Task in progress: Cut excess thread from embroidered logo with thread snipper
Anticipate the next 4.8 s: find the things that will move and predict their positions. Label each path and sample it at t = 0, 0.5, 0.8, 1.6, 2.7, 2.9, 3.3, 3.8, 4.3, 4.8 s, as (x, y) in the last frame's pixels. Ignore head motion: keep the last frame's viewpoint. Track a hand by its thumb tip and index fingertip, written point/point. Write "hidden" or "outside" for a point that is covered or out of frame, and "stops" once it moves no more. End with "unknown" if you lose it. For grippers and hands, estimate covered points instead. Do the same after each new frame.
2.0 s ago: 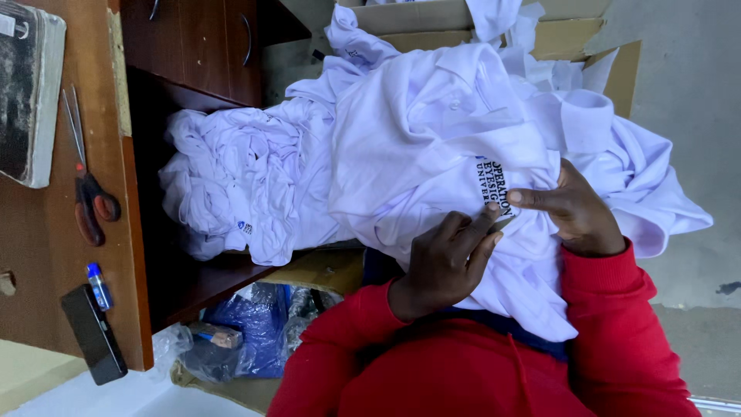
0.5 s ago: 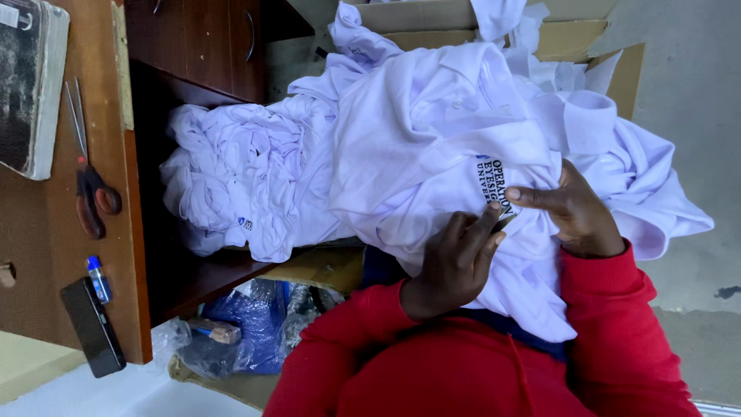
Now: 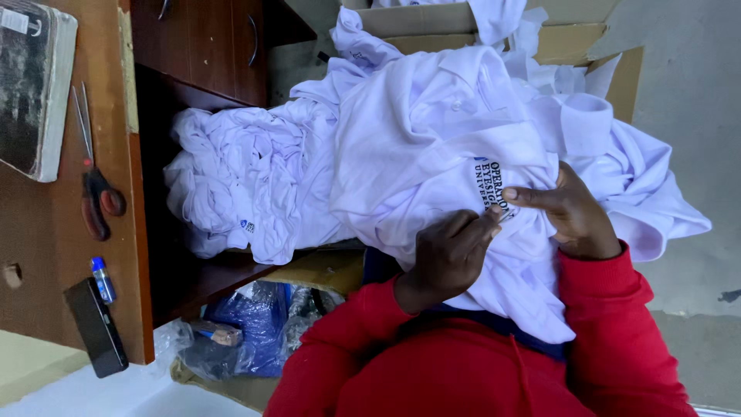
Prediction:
small thread snipper: (498, 218) (498, 212) (481, 211) (479, 210) (483, 205) (485, 205) (488, 203) (488, 211) (491, 229) (494, 248)
left hand: (492, 226)/(500, 208) (488, 225)/(498, 207) (480, 222)/(484, 197) (478, 218)/(485, 193) (477, 218)/(487, 191) (476, 217)/(487, 192) (482, 215)/(489, 190) (483, 218)/(487, 192) (471, 341)/(486, 335) (495, 231)/(517, 197)
right hand: (504, 197)/(495, 151) (502, 194)/(499, 156) (503, 193)/(498, 152) (506, 202)/(501, 150) (507, 202)/(499, 151) (508, 202)/(499, 152) (508, 202)/(500, 151) (508, 202)/(502, 152) (542, 163)/(518, 162) (551, 155)/(528, 174)

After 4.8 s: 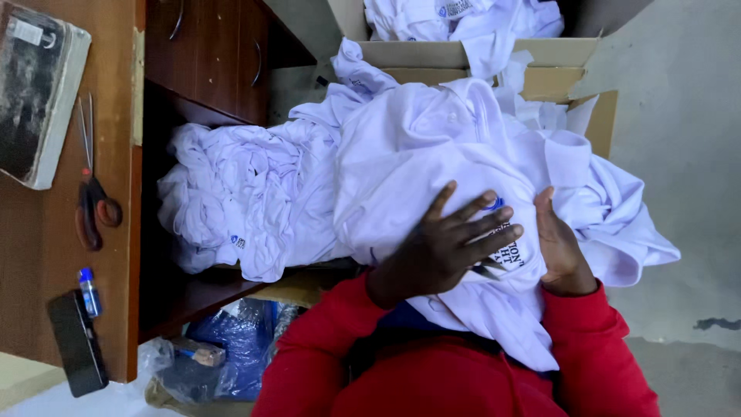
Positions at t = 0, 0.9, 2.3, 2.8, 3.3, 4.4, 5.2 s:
small thread snipper: (486, 269) hidden (586, 261) hidden hidden hidden hidden
white polo shirt with embroidered logo: (457, 191) (448, 203) (468, 185) (478, 199) (404, 195) hidden hidden
white polo shirt with embroidered logo: hidden hidden hidden hidden (300, 223) (452, 188) (472, 208)
left hand: (488, 252)/(508, 221) (329, 203)/(336, 195) (544, 231)/(548, 220) (361, 170)/(361, 159) (273, 235)/(272, 225) (307, 177)/(286, 162) (435, 222)/(440, 202)
right hand: (539, 184)/(517, 201) (540, 180)/(497, 202) (649, 206)/(651, 205) unknown

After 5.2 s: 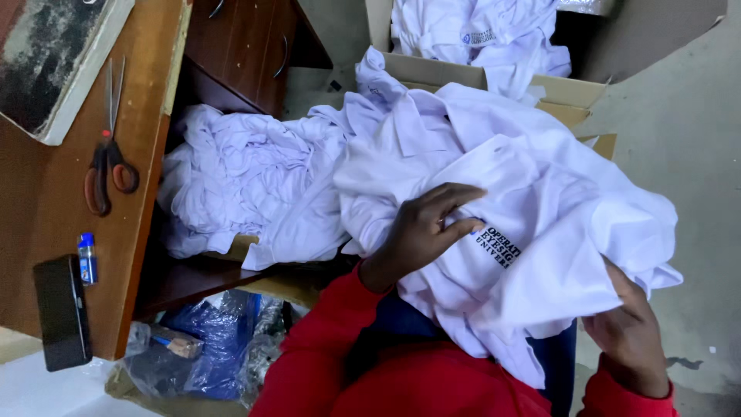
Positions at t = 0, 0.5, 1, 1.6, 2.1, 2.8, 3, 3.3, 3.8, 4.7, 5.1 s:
small thread snipper: hidden (474, 234) (415, 217) (439, 218) (466, 230) (498, 243) (502, 242) (508, 237) (501, 233) (506, 262) (495, 242)
white polo shirt with embroidered logo: (509, 214) (512, 225) (513, 223) (535, 220) (526, 215) (518, 211) (513, 209) stops
left hand: (478, 222)/(486, 204) (473, 229)/(493, 211) (466, 229)/(460, 226) (486, 212)/(486, 201) (502, 213)/(485, 161) (496, 252)/(500, 226) (499, 251)/(504, 224) (504, 247)/(512, 224) (498, 242)/(504, 218) (501, 270)/(507, 243) (493, 254)/(497, 227)
right hand: (588, 298)/(572, 259) (630, 294)/(635, 260) (577, 278)/(585, 233) (503, 250)/(531, 272) (513, 229)/(502, 247) (525, 217)/(510, 234) (526, 222)/(512, 235) (527, 225)/(514, 237) (524, 220)/(509, 230) (525, 223)/(516, 239) (523, 228)/(513, 238)

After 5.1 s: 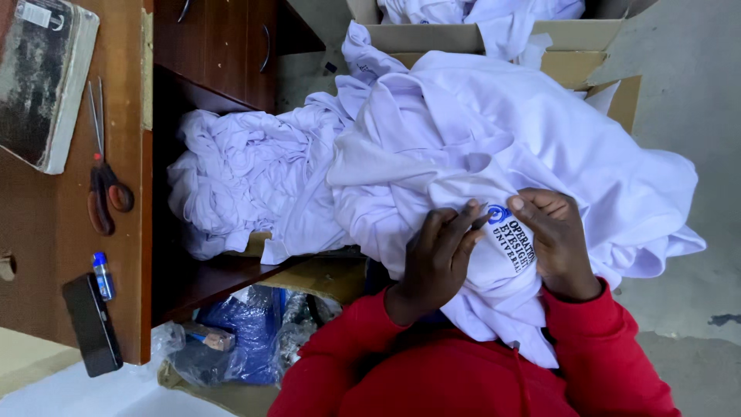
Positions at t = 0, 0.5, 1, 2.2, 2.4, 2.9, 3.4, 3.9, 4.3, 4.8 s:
small thread snipper: (480, 221) (487, 230) (504, 241) (506, 237) (502, 233) hidden hidden hidden hidden hidden
white polo shirt with embroidered logo: (504, 185) (507, 189) (505, 187) (505, 187) (504, 187) (499, 195) (491, 194) (495, 198) (492, 199) (498, 196)
left hand: (480, 234)/(480, 205) (486, 240)/(488, 211) (502, 254)/(503, 225) (506, 247)/(506, 223) (498, 241)/(508, 224) (427, 210)/(432, 198) (467, 310)/(511, 306) (471, 289)/(476, 292) (509, 320)/(509, 319) (529, 305)/(560, 284)
right hand: (515, 201)/(507, 212) (519, 200)/(509, 213) (518, 200)/(513, 202) (514, 197)/(515, 201) (514, 197)/(513, 204) (484, 268)/(475, 259) (443, 248)/(450, 238) (575, 254)/(513, 197) (530, 252)/(521, 239) (533, 205)/(504, 187)

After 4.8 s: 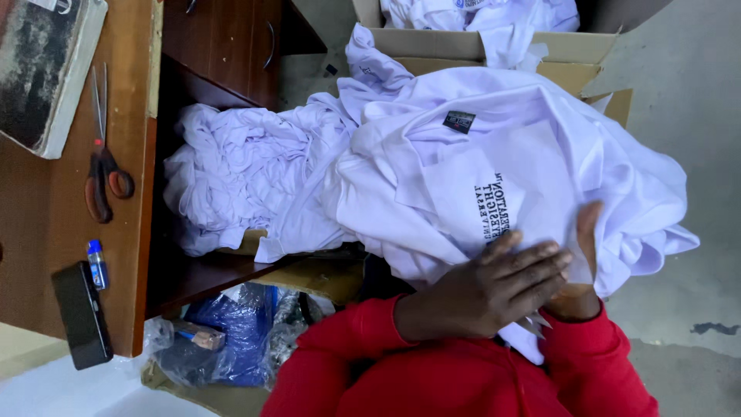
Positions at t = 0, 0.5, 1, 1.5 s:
small thread snipper: hidden hidden (471, 240) (488, 240)
left hand: (534, 296)/(564, 275) (460, 235)/(479, 223) (490, 252)/(498, 237) (494, 247)/(502, 237)
right hand: (537, 201)/(508, 185) (537, 215)/(537, 179) (521, 210)/(533, 191) (521, 206)/(529, 197)

